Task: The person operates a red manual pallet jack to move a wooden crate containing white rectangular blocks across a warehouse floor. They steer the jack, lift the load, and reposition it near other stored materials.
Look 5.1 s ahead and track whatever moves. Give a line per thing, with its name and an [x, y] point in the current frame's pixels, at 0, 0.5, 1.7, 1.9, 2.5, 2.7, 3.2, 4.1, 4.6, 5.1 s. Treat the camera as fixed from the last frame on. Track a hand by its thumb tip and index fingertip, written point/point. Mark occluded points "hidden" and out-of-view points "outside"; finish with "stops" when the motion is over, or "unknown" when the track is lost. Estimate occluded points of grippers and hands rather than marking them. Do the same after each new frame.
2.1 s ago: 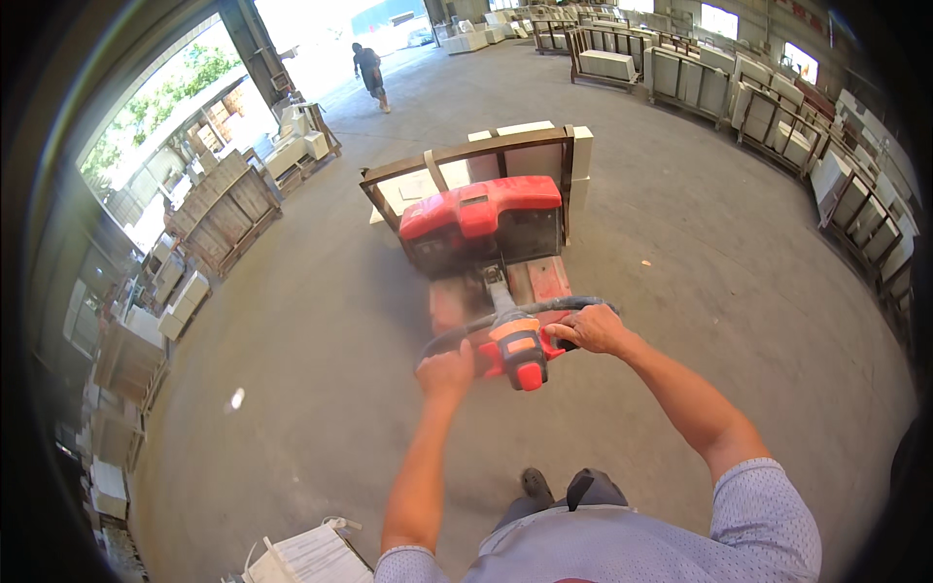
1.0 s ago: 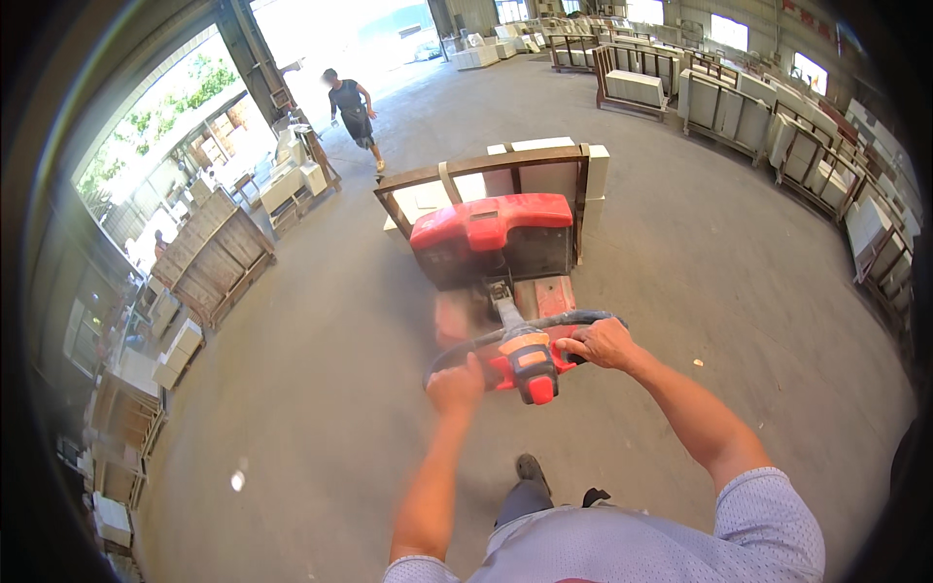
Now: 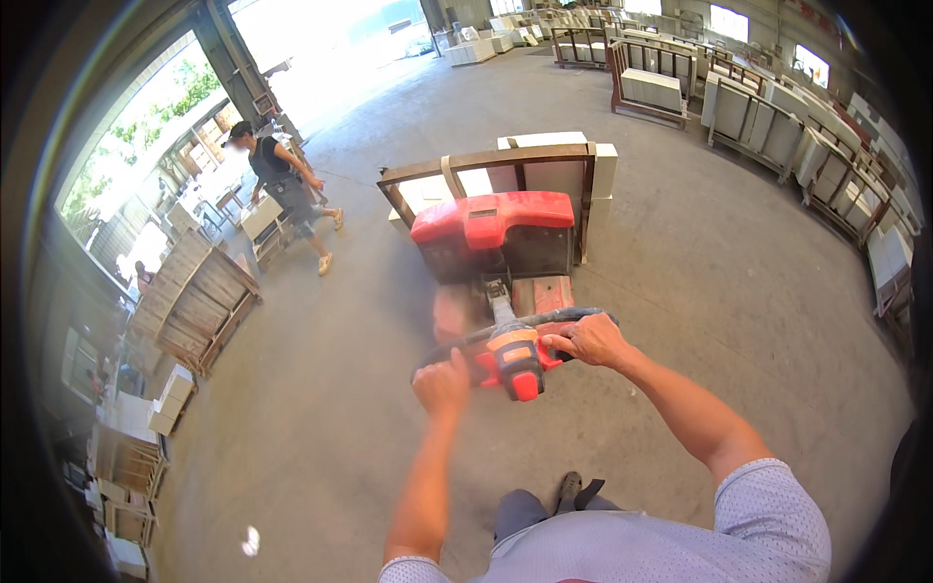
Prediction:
red pallet jack: [496, 274] [554, 195] [525, 135] [516, 131] [510, 115] [510, 114] [505, 102] [518, 93] [520, 78] [529, 77]
brown rack loaded with white blocks: [493, 178] [551, 134] [531, 91] [522, 88] [518, 79] [519, 78] [512, 72] [526, 66] [526, 56] [535, 55]
left hand: [456, 352]/[449, 375] [517, 243]/[517, 250] [542, 137]/[546, 143] [522, 131]/[526, 137] [462, 146]/[459, 155] [454, 145]/[450, 156] [463, 124]/[459, 135] [465, 107]/[461, 116] [484, 92]/[481, 99] [497, 88]/[494, 96]
right hand: [550, 345]/[565, 347] [573, 243]/[579, 252] [530, 169]/[543, 181] [529, 163]/[535, 171] [499, 137]/[514, 149] [490, 133]/[506, 145] [493, 119]/[505, 129] [491, 102]/[501, 111] [508, 88]/[516, 96] [521, 84]/[528, 92]

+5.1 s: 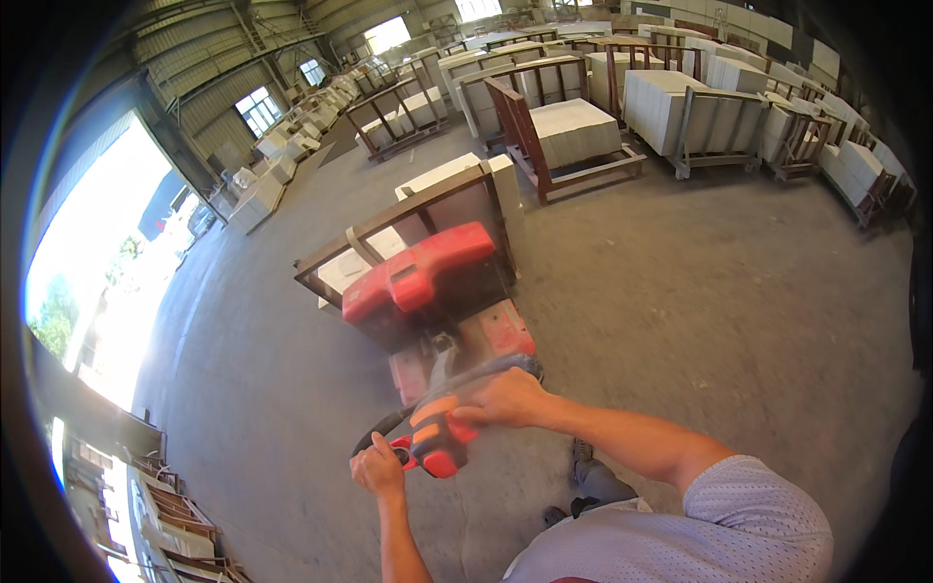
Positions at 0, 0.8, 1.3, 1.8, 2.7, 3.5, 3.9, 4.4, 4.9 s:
red pallet jack: [436, 329] [408, 252] [388, 220] [390, 212] [364, 183] [358, 178] [344, 181] [340, 188] [331, 187]
brown rack loaded with white blocks: [404, 226] [392, 177] [383, 154] [397, 149] [365, 137] [362, 136] [344, 147] [337, 154] [328, 155]
left hand: [377, 435]/[385, 454] [361, 335]/[368, 357] [339, 296]/[344, 315] [316, 294]/[318, 312] [340, 238]/[343, 254] [310, 234]/[320, 251] [295, 231]/[300, 245] [288, 239]/[291, 252] [290, 235]/[292, 247]
right hand: [461, 417]/[488, 409] [423, 304]/[450, 305] [389, 267]/[414, 271] [358, 256]/[383, 264] [374, 212]/[395, 215] [349, 218]/[369, 218] [320, 219]/[339, 228] [301, 242]/[319, 252] [305, 231]/[316, 247]

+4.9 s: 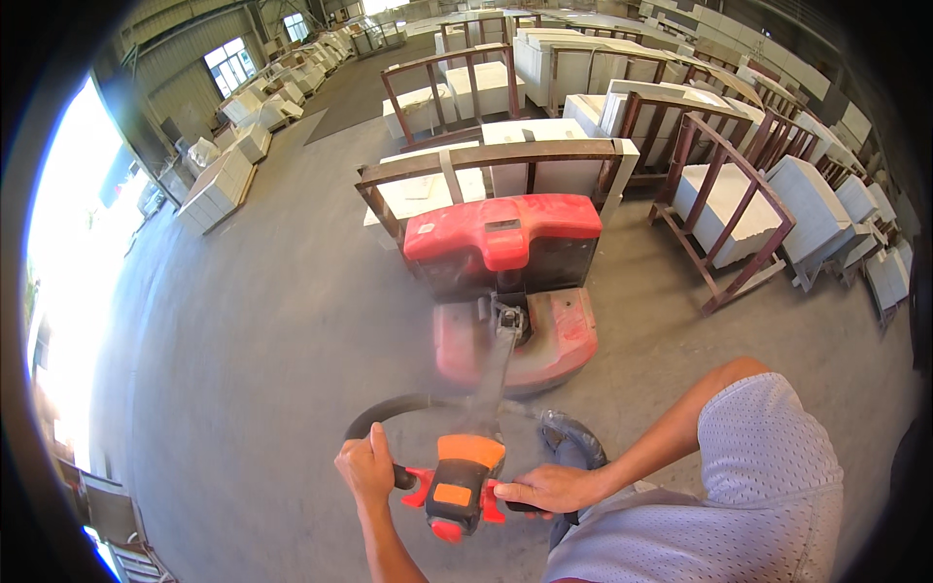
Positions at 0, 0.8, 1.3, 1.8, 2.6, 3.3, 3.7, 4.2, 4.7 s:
red pallet jack: [507, 289] [494, 294] [484, 295] [481, 306] [510, 264] [516, 228] [472, 235] [440, 258] [429, 257]
brown rack loaded with white blocks: [496, 175] [487, 184] [491, 185] [493, 183] [475, 162] [485, 141] [467, 144] [466, 153] [466, 153]
left hand: [376, 427]/[387, 456] [339, 399]/[345, 430] [336, 371]/[343, 408] [328, 374]/[334, 407] [363, 332]/[365, 368] [368, 316]/[373, 351] [357, 336]/[356, 361] [349, 354]/[349, 379] [341, 352]/[342, 378]
right hand: [495, 486]/[525, 509] [431, 496]/[467, 508] [429, 459]/[463, 494] [401, 471]/[433, 489] [437, 417]/[473, 442] [447, 410]/[476, 407] [428, 434]/[453, 378] [421, 459]/[449, 399] [415, 467]/[445, 394]

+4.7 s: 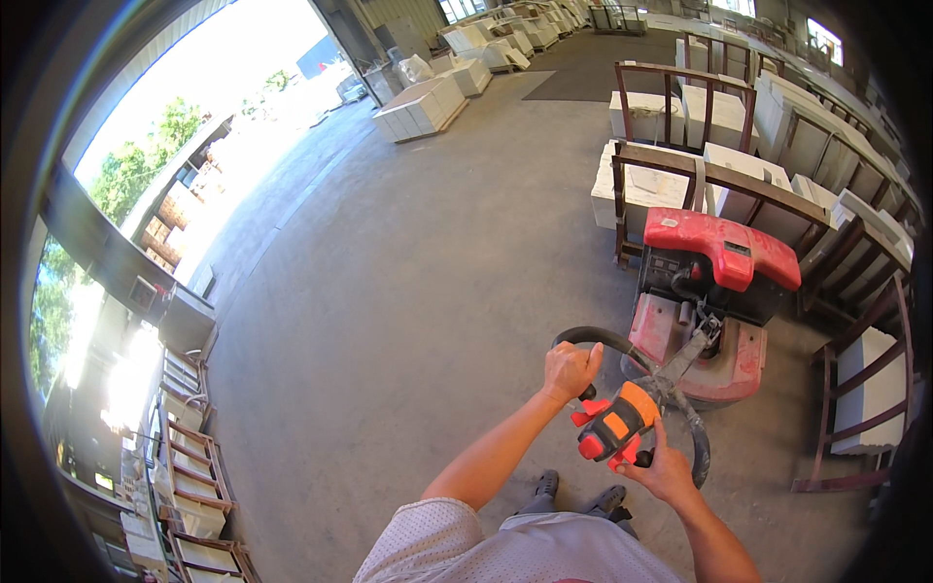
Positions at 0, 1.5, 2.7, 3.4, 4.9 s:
red pallet jack: [714, 306] [745, 307] [742, 305] [731, 323] [737, 571]
left hand: [600, 346]/[585, 367] [609, 326]/[596, 346] [613, 331]/[598, 349] [604, 362]/[589, 384] outside
right hand: [618, 472]/[665, 420] [643, 455]/[678, 406] [651, 453]/[681, 405] [643, 483]/[679, 427] outside

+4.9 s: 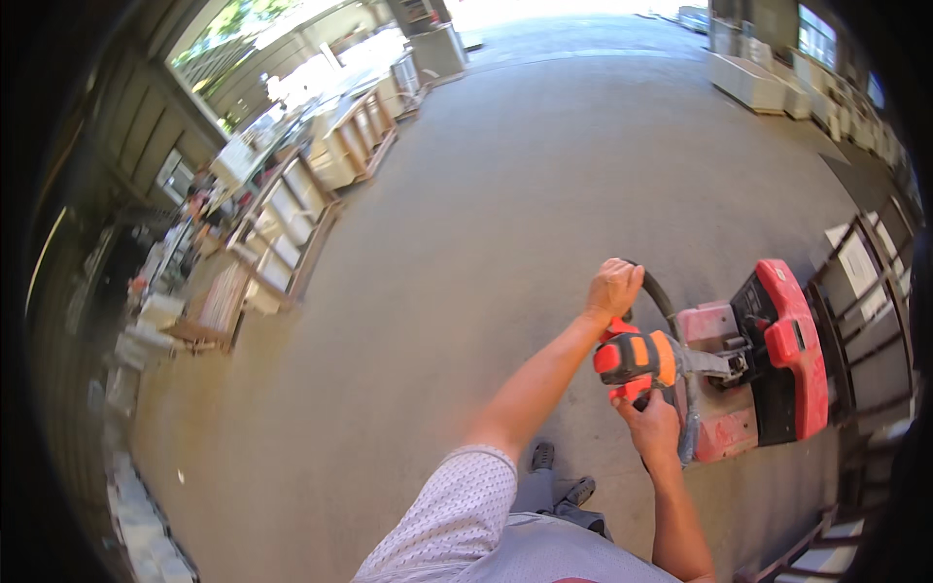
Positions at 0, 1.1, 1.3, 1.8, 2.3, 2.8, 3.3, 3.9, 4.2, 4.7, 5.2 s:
red pallet jack: [751, 357] [648, 424] [621, 416] [505, 430] [403, 433] [300, 390] [257, 396] [217, 400] [235, 421] [247, 433] [203, 427]
left hand: [640, 267]/[637, 273] [410, 526]/[417, 532] [416, 513]/[423, 521] [366, 505]/[374, 511] [333, 524]/[337, 529] unknown
right hand: [617, 401]/[641, 405] [638, 372]/[646, 373] [612, 368]/[621, 363] [498, 351]/[509, 352] [386, 369]/[397, 374] [288, 339]/[297, 346] [249, 357]/[259, 360] [212, 363]/[217, 364] [222, 370]/[228, 374] [225, 370]/[229, 379] [194, 399]/[197, 402]

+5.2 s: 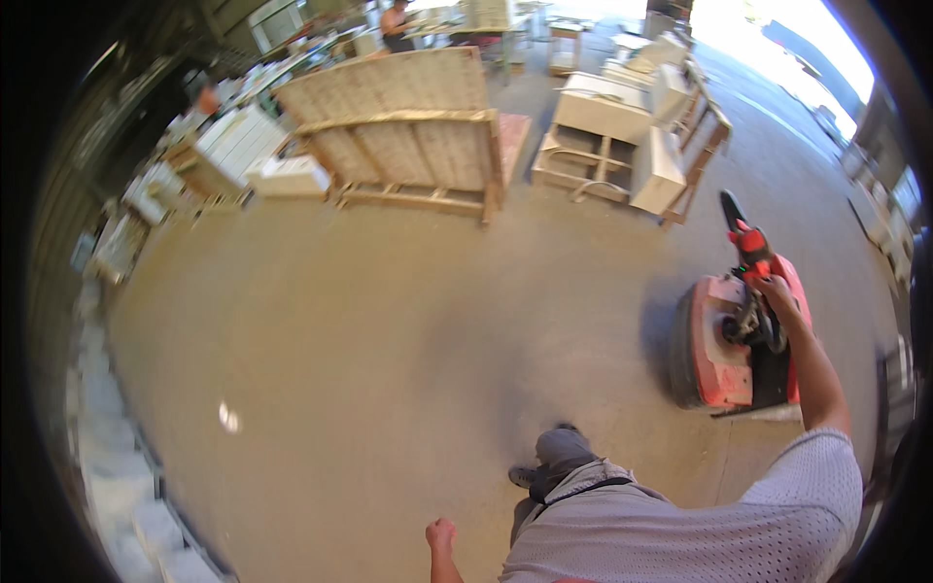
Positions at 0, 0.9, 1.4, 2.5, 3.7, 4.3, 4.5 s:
red pallet jack: [749, 335] [598, 304] [481, 301] [283, 273] [192, 317] [176, 327] [172, 328]
left hand: [444, 515]/[451, 520] [359, 444]/[364, 453] [306, 422]/[310, 429] [255, 354]/[258, 360] [196, 273]/[203, 275] [161, 265]/[165, 270] [153, 273]/[158, 278]
right hand: [751, 276]/[757, 285] [562, 249]/[581, 266] [451, 250]/[470, 263] [268, 241]/[294, 238] [175, 296]/[184, 298] [148, 312]/[155, 316] [144, 319]/[150, 322]

